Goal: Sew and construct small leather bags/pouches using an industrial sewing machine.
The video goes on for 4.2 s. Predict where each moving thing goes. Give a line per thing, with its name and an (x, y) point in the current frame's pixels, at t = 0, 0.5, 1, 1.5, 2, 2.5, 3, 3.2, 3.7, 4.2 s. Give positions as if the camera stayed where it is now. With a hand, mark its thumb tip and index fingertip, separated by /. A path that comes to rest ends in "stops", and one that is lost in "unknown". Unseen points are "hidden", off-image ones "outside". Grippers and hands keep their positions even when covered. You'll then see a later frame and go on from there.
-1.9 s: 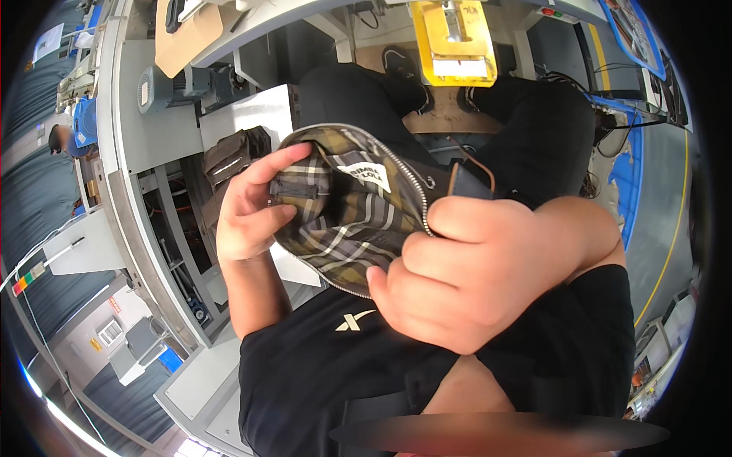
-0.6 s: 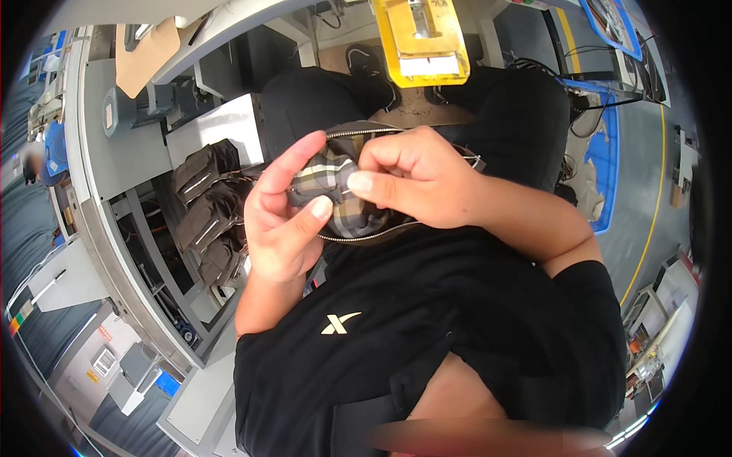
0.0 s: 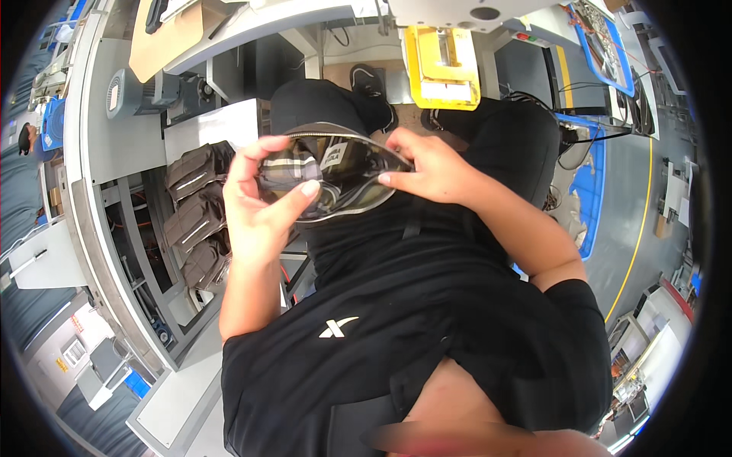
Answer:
brown zippered pouch with plaid lining: (332, 174) (321, 163) (334, 166) (304, 127) (173, 280) (176, 277) (193, 274) (213, 258) stops
left hand: (309, 185)/(276, 132) (273, 201)/(229, 150) (279, 196)/(279, 177) (250, 171)/(240, 143) (185, 266)/(198, 266) (207, 251)/(216, 252) (201, 246)/(210, 262) (192, 237)/(193, 258) (244, 157)/(226, 145) (381, 149)/(380, 129)
right hand: (389, 175)/(397, 151) (377, 188)/(382, 159) (365, 217)/(344, 189) (337, 151)/(332, 130) (371, 207)/(366, 195) (308, 158)/(302, 143) (580, 64)/(580, 66) (605, 55)/(607, 58) (596, 35)/(602, 38) (594, 101)/(575, 103)

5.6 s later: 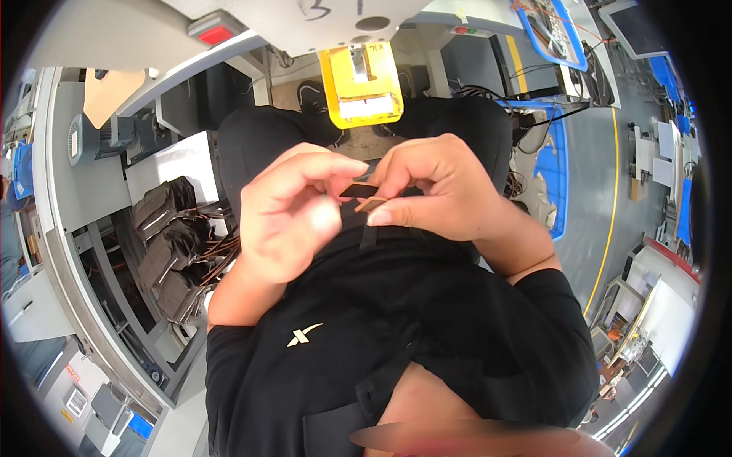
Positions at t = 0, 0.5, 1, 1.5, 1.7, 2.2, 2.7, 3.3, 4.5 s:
short dark leather strap with tan edges: (363, 195) (361, 187) (357, 207) (362, 219) (362, 219) (413, 136) (363, 72) (355, 70) (337, 32)
left hand: (348, 195)/(353, 161) (353, 195)/(357, 167) (347, 214)/(352, 187) (348, 223)/(356, 197) (350, 219)/(358, 196) (385, 203)/(367, 154) (365, 139)/(366, 95) (333, 127)/(361, 80) (342, 115)/(343, 52)
right hand: (375, 230)/(380, 207) (371, 219)/(379, 196) (364, 238)/(374, 217) (372, 238)/(389, 225) (375, 238)/(392, 227) (420, 121)/(402, 106) (364, 45)/(373, 38) (357, 40)/(354, 27) (560, 39)/(558, 33)

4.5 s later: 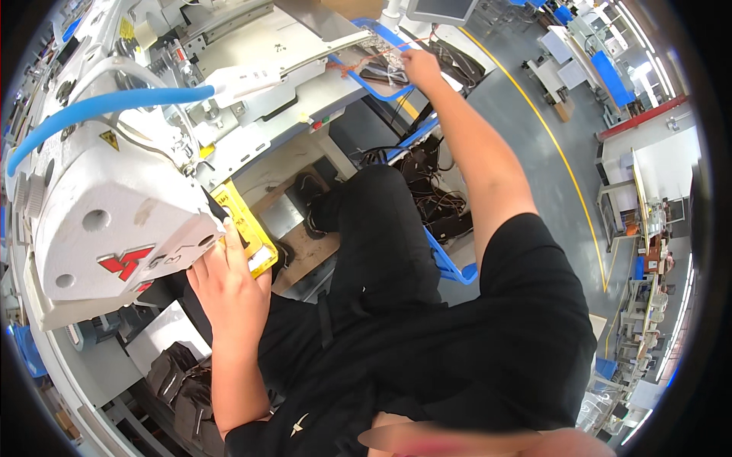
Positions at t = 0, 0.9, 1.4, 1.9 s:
short dark leather strap with tan edges: (216, 207) (207, 206) (199, 211) (200, 209)
small metal ring: hidden (292, 144) (183, 178) (180, 178)
right hand: (403, 61)/(399, 56) (296, 149)/(296, 139) (192, 190)/(197, 181) (189, 181)/(187, 172)

